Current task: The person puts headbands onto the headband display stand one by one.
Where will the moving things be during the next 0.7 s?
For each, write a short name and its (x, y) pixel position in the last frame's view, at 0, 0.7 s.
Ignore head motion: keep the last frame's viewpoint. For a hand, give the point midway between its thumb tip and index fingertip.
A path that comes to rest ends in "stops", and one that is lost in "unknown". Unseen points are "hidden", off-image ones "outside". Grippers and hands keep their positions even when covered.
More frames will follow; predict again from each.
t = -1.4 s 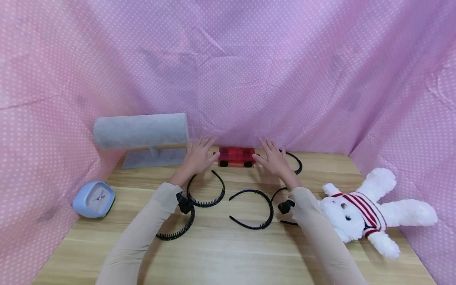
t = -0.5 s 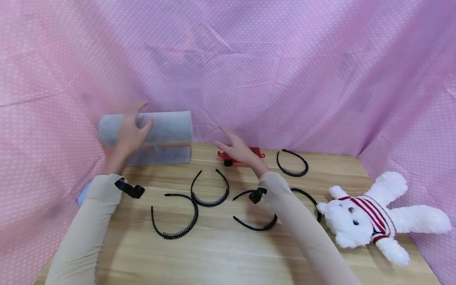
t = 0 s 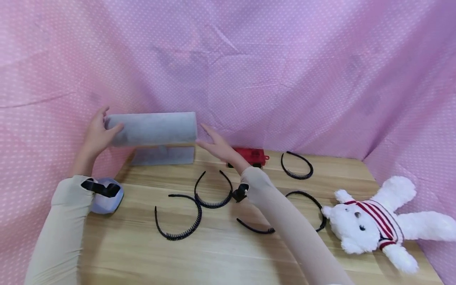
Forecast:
left hand: (110, 112) (109, 122)

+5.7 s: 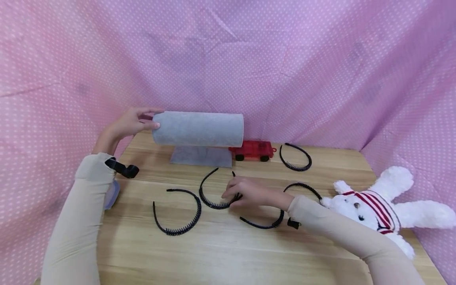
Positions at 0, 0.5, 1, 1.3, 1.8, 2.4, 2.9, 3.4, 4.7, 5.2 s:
black toothed headband: (218, 191) (218, 190) (217, 190) (217, 186) (229, 177) (247, 170) (259, 161) (260, 146) (246, 126) (239, 127)
right hand: (223, 206) (223, 210) (222, 208) (222, 201) (233, 188) (252, 177) (264, 168) (264, 152) (244, 127) (236, 129)

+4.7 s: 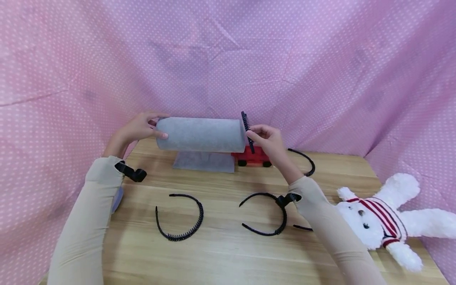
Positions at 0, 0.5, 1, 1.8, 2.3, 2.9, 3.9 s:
black toothed headband: (248, 131) (241, 132) (238, 133) (237, 136) (234, 136) (220, 136) (197, 136)
right hand: (246, 132) (239, 135) (237, 136) (233, 130) (231, 128) (216, 128) (192, 125)

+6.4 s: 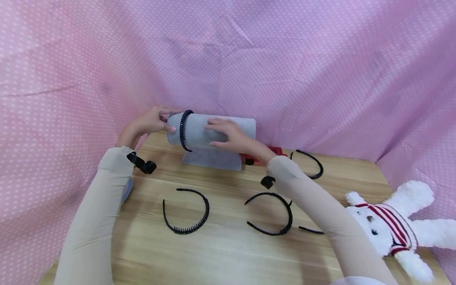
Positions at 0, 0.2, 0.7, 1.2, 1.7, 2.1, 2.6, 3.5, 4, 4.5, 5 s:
black toothed headband: (271, 214) (271, 214) (271, 214) (271, 214) (270, 214) (269, 211) (265, 208) (255, 199) (253, 198) (252, 190) (256, 182)
right hand: (205, 136) (219, 151) (258, 188) (283, 217) (287, 222) (287, 220) (282, 217) (267, 213) (265, 212) (263, 199) (265, 188)

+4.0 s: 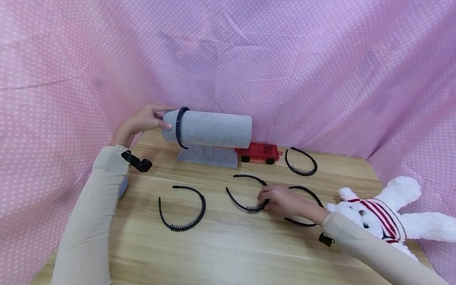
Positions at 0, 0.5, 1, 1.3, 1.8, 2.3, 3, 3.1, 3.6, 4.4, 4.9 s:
black toothed headband: (249, 195) (248, 187) (252, 179) (265, 175) (270, 158) (263, 145) (254, 134) (252, 133) (250, 132) (249, 132) (243, 132)
right hand: (261, 208) (259, 196) (260, 185) (267, 176) (277, 157) (269, 141) (253, 126) (251, 125) (248, 124) (247, 126) (240, 125)

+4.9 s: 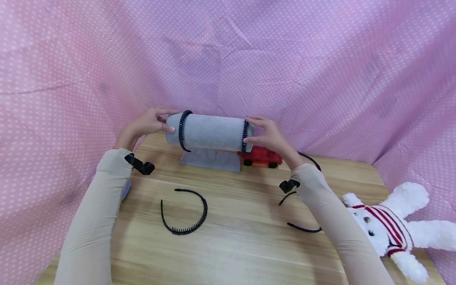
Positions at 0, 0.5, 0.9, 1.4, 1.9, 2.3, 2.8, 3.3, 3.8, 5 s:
black toothed headband: (245, 135) (234, 136) (223, 135) (214, 134) (208, 134) (206, 133) (203, 133) (201, 133) (193, 132) (194, 131)
right hand: (243, 129) (231, 128) (220, 126) (209, 124) (203, 123) (201, 121) (199, 117) (198, 118) (193, 118) (204, 161)

